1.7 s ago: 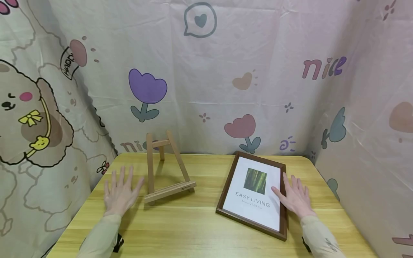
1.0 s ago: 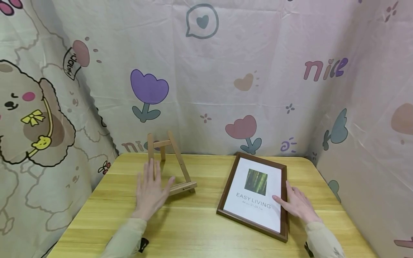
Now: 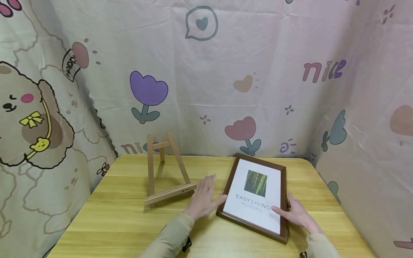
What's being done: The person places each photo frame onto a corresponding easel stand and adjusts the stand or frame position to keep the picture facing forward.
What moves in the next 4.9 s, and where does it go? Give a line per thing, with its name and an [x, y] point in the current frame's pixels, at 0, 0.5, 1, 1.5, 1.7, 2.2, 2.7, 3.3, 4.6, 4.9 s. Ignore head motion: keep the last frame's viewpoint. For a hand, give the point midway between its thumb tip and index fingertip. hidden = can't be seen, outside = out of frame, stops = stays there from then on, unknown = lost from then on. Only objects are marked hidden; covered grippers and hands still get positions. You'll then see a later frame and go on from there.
brown wooden photo frame: [254, 196] [254, 196] [254, 196] [254, 196] [254, 196] [254, 196] [254, 192] [255, 187] [254, 176] [254, 174]
left hand: [217, 186] [223, 193] [225, 199] [225, 202] [226, 203] [226, 203] [226, 202] [225, 200] [224, 197] [224, 195]
right hand: [279, 201] [275, 211] [276, 220] [278, 221] [278, 221] [280, 221] [281, 220] [282, 218] [279, 208] [278, 206]

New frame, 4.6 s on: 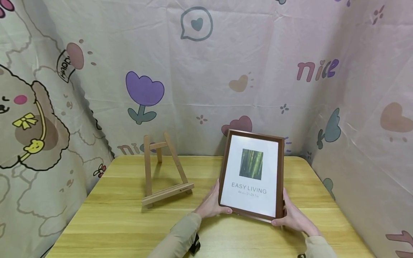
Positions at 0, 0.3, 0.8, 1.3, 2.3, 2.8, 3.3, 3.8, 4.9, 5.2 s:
brown wooden photo frame: [251, 174] [251, 172] [249, 167] [246, 162] [230, 154] [223, 152] [212, 150] [201, 149] [175, 147] [169, 148]
left hand: [221, 196] [221, 194] [219, 190] [216, 186] [201, 181] [194, 181] [184, 180] [173, 180] [149, 181] [143, 182]
right hand: [276, 206] [275, 204] [273, 199] [270, 192] [256, 184] [248, 181] [238, 178] [228, 175] [205, 170] [200, 169]

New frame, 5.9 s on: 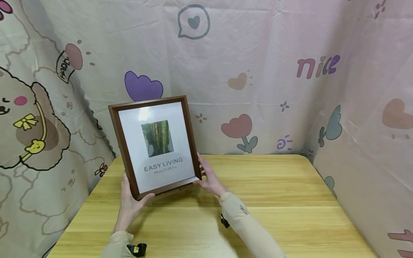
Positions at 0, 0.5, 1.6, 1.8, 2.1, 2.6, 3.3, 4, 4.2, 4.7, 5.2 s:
brown wooden photo frame: [159, 149] [157, 151] [155, 152] [155, 151] [155, 152] [156, 152] [163, 150] [171, 150] [173, 149] [178, 148] [183, 147]
small wooden easel stand: [165, 171] [165, 171] [165, 171] [165, 171] [163, 170] [163, 171] [170, 170] [177, 168] [178, 168] [183, 167] [187, 167]
left hand: [134, 183] [132, 184] [134, 188] [134, 189] [135, 188] [135, 188] [142, 186] [148, 182] [150, 182] [154, 180] [159, 178]
right hand: [191, 169] [187, 171] [184, 171] [184, 171] [184, 171] [184, 171] [190, 171] [197, 171] [199, 170] [204, 171] [208, 170]

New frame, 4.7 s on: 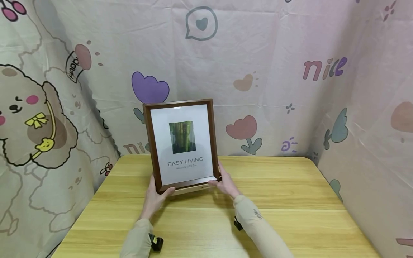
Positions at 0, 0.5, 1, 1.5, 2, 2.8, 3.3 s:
brown wooden photo frame: [183, 148] [189, 147] [193, 146] [198, 145] [202, 146] [209, 146] [211, 145]
small wooden easel stand: [188, 168] [192, 167] [196, 166] [201, 166] [204, 166] [210, 166] [212, 166]
left hand: [160, 180] [164, 178] [168, 177] [173, 176] [176, 176] [181, 175] [184, 174]
right hand: [208, 171] [213, 171] [217, 171] [222, 171] [226, 172] [232, 173] [234, 174]

